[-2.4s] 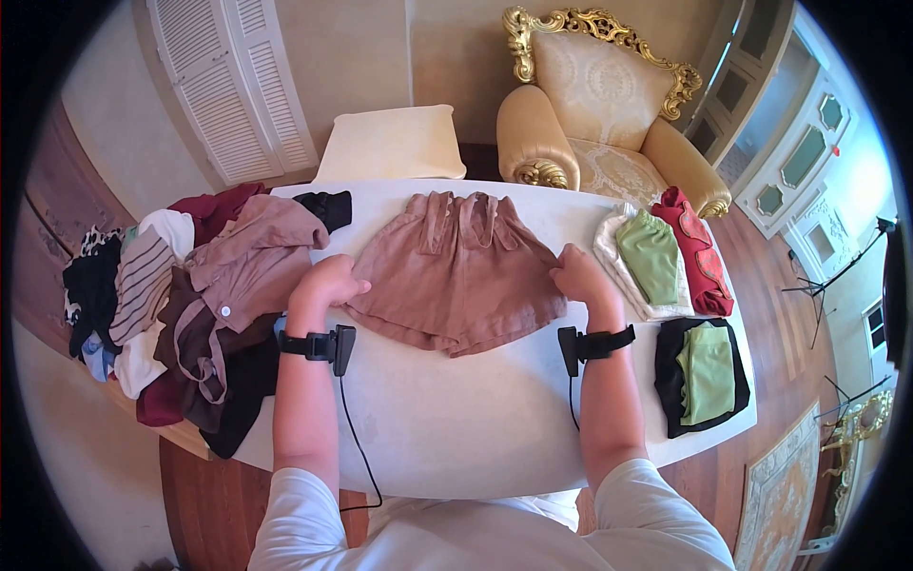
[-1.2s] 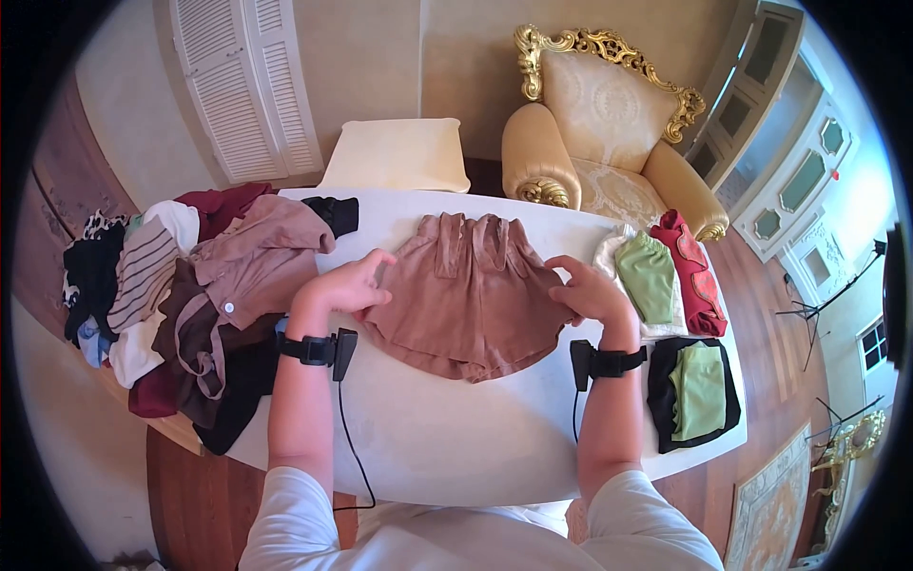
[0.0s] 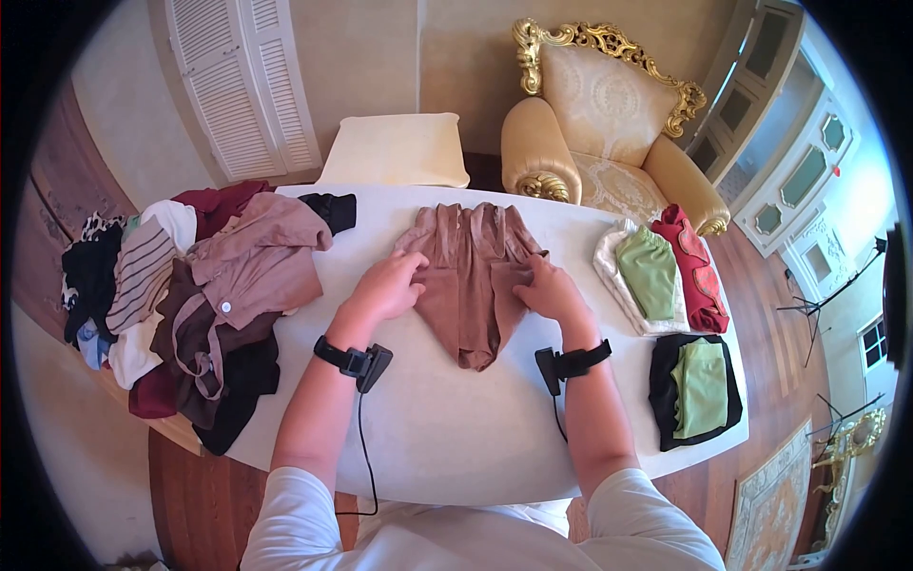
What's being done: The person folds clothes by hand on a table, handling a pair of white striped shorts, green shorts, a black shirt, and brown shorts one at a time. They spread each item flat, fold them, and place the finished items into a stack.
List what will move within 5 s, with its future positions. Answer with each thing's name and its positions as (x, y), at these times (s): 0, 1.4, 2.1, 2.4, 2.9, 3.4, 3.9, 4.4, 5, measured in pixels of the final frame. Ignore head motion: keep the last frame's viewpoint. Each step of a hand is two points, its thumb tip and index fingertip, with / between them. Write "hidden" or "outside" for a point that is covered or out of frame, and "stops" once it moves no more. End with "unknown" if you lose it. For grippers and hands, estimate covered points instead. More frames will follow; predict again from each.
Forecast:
brown shorts: (471, 283) (465, 309) stops
left hand: (421, 291)/(423, 264) (430, 298)/(418, 294) (442, 332)/(436, 304) (428, 315)/(424, 302) (420, 274)/(410, 272) (423, 275)/(415, 269) (436, 307)/(426, 280) (445, 360)/(437, 335) (469, 352)/(439, 337)
right hand: (518, 289)/(528, 264) (519, 295)/(520, 297) (500, 299)/(511, 283) (459, 384)/(464, 358) (465, 364)/(447, 331) (450, 372)/(429, 335) (459, 374)/(458, 361) (503, 326)/(501, 311) (486, 307)/(492, 296)

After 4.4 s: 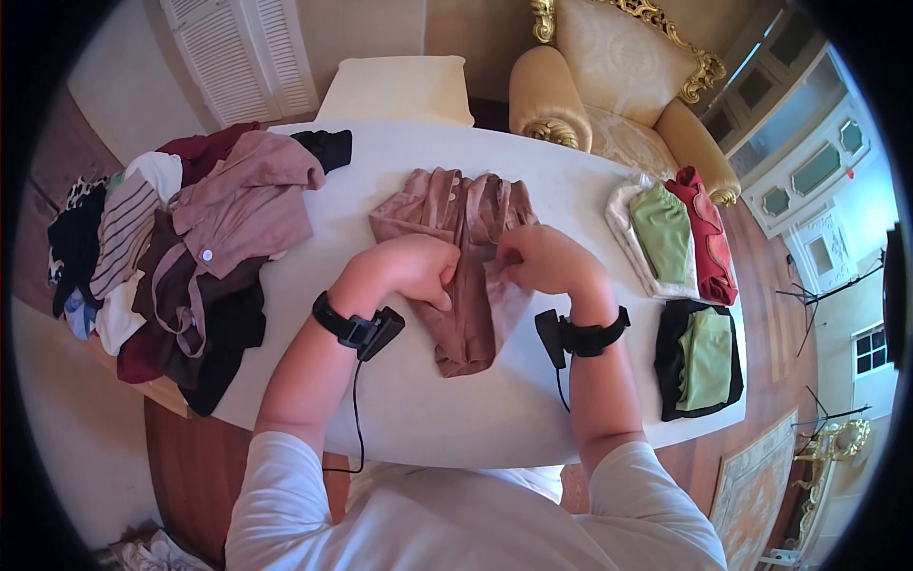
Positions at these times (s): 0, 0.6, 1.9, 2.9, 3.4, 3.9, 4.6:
brown shorts: (465, 260) (464, 255) (449, 250) (448, 252) (452, 249) (457, 259) (462, 311)
left hand: (445, 308)/(437, 280) (471, 300)/(439, 283) (465, 305)/(434, 293) (465, 305)/(439, 286) (470, 301)/(437, 282) (403, 311)/(423, 292) (412, 334)/(411, 331)
right hand: (510, 274)/(508, 257) (491, 253)/(498, 241) (450, 370)/(437, 348) (437, 418)/(435, 355) (438, 420)/(418, 383) (503, 342)/(475, 319) (490, 344)/(500, 351)

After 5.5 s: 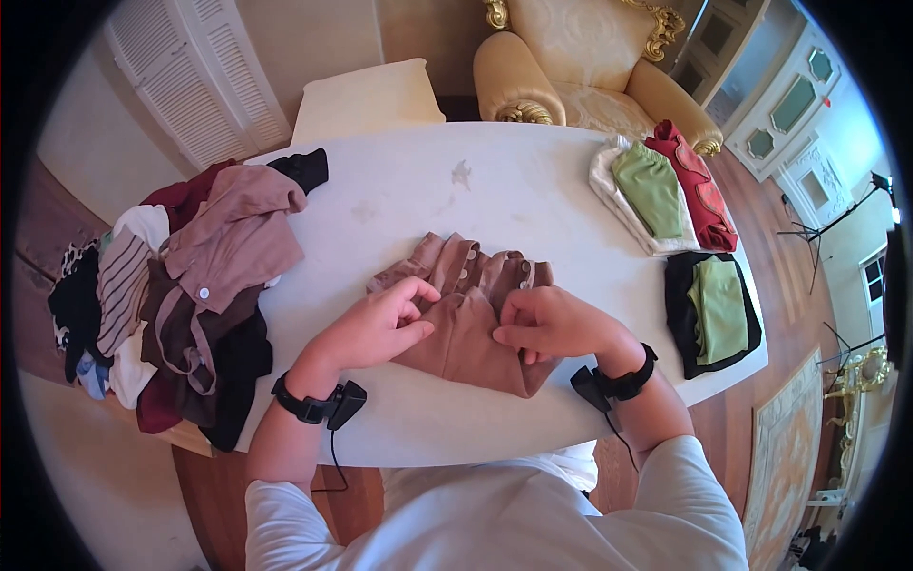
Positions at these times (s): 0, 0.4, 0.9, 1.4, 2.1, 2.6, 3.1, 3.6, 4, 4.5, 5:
brown shorts: (468, 314) (467, 315) (466, 311) (470, 306) (469, 306) (469, 308) (465, 297) (455, 287) (460, 283) (455, 284) (462, 290)
left hand: (427, 329)/(431, 303) (427, 327)/(430, 303) (424, 319)/(431, 297) (435, 307)/(433, 269) (456, 343)/(461, 328) (448, 358)/(452, 327) (411, 314)/(426, 296) (413, 343)/(439, 319) (413, 330)/(443, 290) (421, 344)/(464, 325) (417, 287)/(432, 296)
right hand: (502, 339)/(516, 334) (498, 342)/(509, 323) (491, 328)/(499, 302) (499, 292)/(507, 264) (491, 340)/(488, 324) (500, 352)/(493, 339) (494, 401)/(462, 374) (515, 320)/(481, 306) (550, 285)/(515, 261) (483, 354)/(468, 298) (505, 349)/(484, 295)

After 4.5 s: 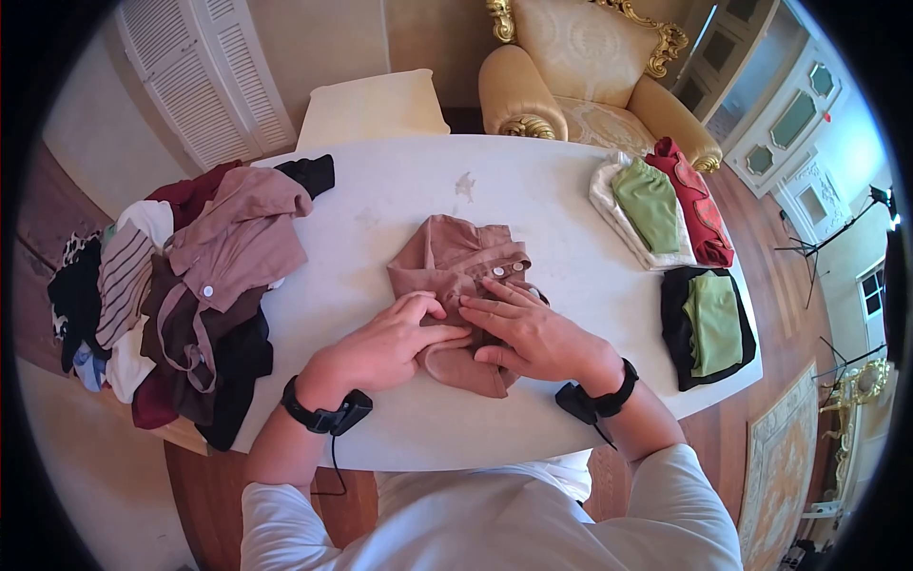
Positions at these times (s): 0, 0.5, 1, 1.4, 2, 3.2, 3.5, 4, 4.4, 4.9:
brown shorts: (456, 293) (463, 299) (468, 295) (466, 293) (458, 295) (459, 324) (455, 326) (445, 330) (444, 344) (429, 336)
left hand: (422, 350)/(464, 333) (419, 295)/(433, 304) (412, 275)/(424, 279) (417, 287)/(413, 289) (397, 283)/(382, 286) (402, 322)/(398, 298) (431, 299)/(418, 281) (428, 307)/(434, 292) (435, 312)/(439, 304) (422, 297)/(426, 296)
right hand: (482, 361)/(469, 307) (504, 357)/(485, 304) (522, 296)/(521, 261) (522, 273)/(525, 252) (509, 282)/(514, 253) (499, 306)/(503, 287) (463, 285)/(464, 269) (442, 271)/(440, 259) (443, 295)/(441, 285) (466, 307)/(461, 293)

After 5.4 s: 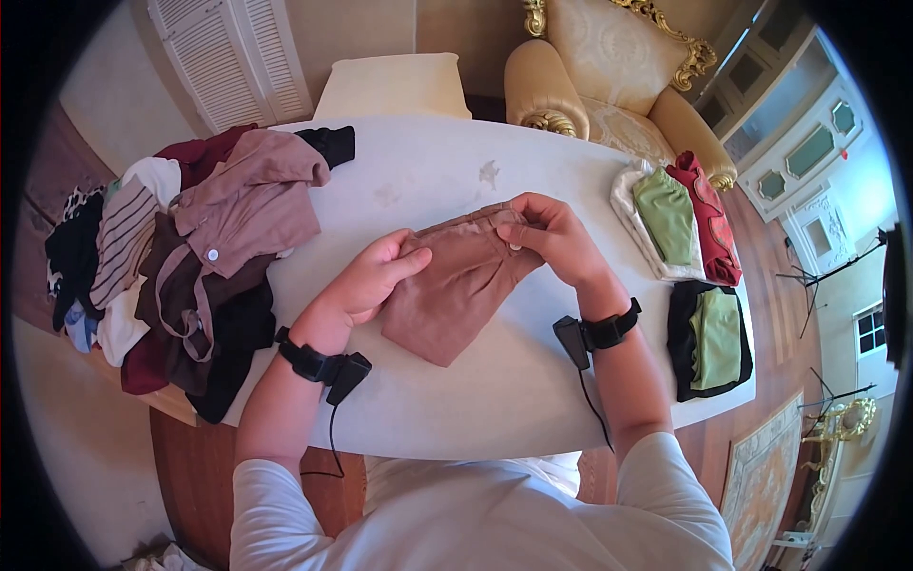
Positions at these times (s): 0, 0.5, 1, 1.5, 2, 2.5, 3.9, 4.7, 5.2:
brown shorts: (455, 281) (457, 259) (466, 261) (465, 289) (461, 282) (455, 268) (439, 249) (457, 261) (493, 276)
left hand: (428, 250)/(438, 246) (420, 230)/(437, 220) (421, 247)/(438, 243) (444, 269)/(459, 256) (435, 250)/(456, 236) (424, 240)/(445, 226) (397, 218)/(415, 204) (415, 233)/(432, 215) (430, 260)/(448, 255)
right hand: (501, 229)/(508, 225) (534, 180)/(489, 189) (505, 203)/(490, 194) (485, 231)/(469, 220) (493, 221)/(489, 206) (487, 207)/(472, 217) (469, 258)/(462, 244) (473, 244)/(458, 220) (507, 238)/(498, 217)

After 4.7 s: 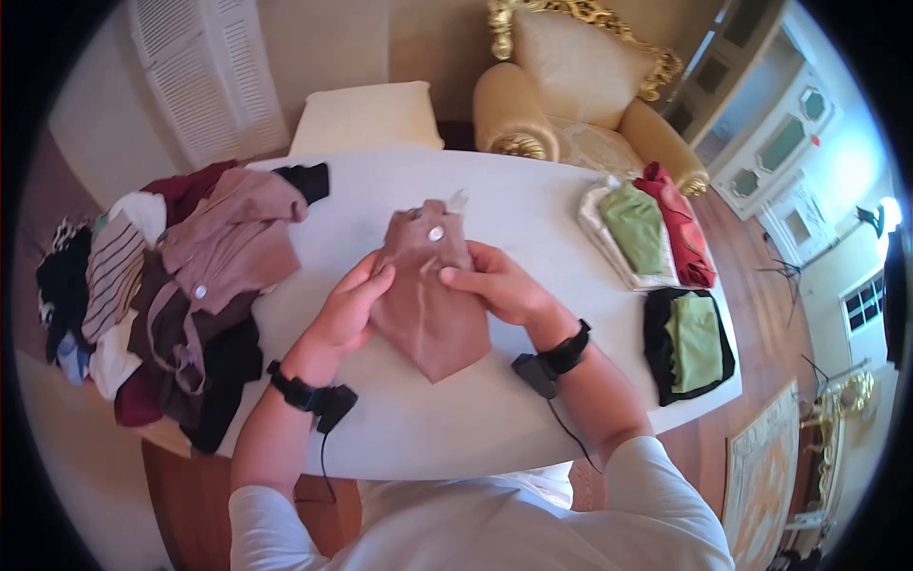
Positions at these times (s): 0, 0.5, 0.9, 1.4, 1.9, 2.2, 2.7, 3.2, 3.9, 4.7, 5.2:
brown shorts: (429, 291) (466, 304) (688, 285) (712, 333) (709, 300) (710, 313) (706, 330) (709, 328) (700, 313) (706, 334) (706, 334)
left hand: (389, 268)/(404, 248) (404, 292)/(421, 286) (412, 292)/(423, 296) (412, 293)/(423, 294) (411, 294)/(422, 293) (412, 296)/(423, 295) (412, 292)/(423, 293) (406, 279)/(421, 292) (405, 281)/(420, 296) (404, 281)/(421, 291) (383, 266)/(394, 267)
right hand: (443, 275)/(429, 252) (474, 267)/(466, 247) (707, 254)/(696, 235) (725, 310)/(716, 297) (721, 276)/(709, 261) (721, 286)/(710, 274) (714, 298)/(723, 281) (661, 324)/(682, 284) (681, 318)/(707, 282) (603, 263)/(601, 236) (437, 222)/(427, 225)

